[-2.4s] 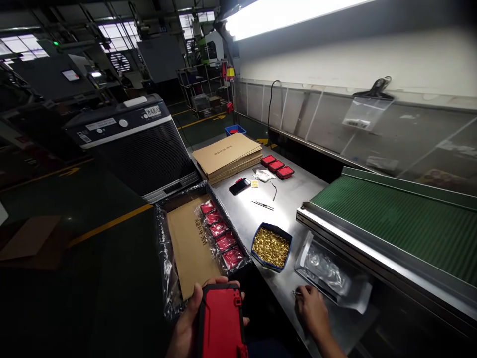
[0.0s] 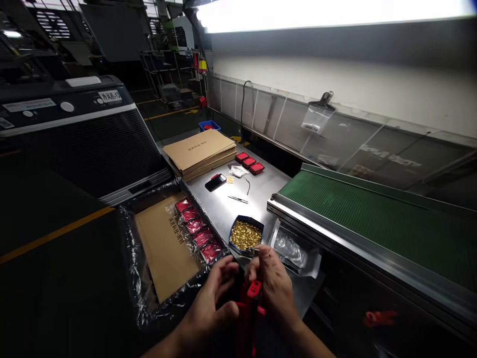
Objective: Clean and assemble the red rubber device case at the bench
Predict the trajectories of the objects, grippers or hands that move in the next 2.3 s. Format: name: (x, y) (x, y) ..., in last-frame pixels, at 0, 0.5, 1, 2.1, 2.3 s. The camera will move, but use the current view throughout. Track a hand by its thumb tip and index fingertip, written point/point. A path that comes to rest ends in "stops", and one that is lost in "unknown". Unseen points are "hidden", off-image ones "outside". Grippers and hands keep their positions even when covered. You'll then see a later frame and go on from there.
red and black rubber device case: (247, 313) (237, 299) (231, 319) (220, 319) (219, 322)
left hand: (232, 319)/(232, 264) (259, 354)/(244, 270) outside/(243, 282) outside/(234, 280) outside/(234, 280)
right hand: (261, 248)/(252, 254) (266, 262)/(259, 264) (249, 289)/(248, 289) outside/(235, 317) (266, 322)/(246, 288)

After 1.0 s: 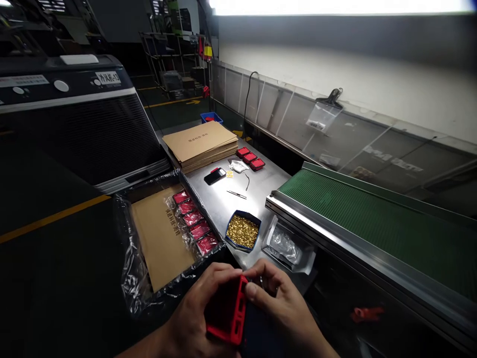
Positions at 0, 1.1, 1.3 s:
red and black rubber device case: (227, 310) (217, 311) (216, 313)
right hand: (247, 282)/(246, 283) (259, 352)/(232, 309) (263, 315)/(244, 281)

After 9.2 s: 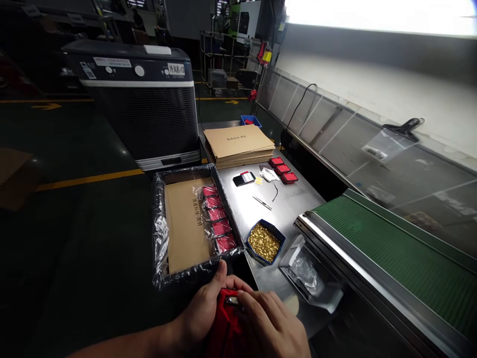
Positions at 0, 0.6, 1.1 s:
small metal clippers: (233, 300) (235, 304) (282, 330)
left hand: (228, 258)/(251, 294) (230, 259)/(247, 299) (217, 261)/(239, 285)
right hand: (243, 311)/(238, 292) (246, 307)/(241, 292) outside/(263, 338)

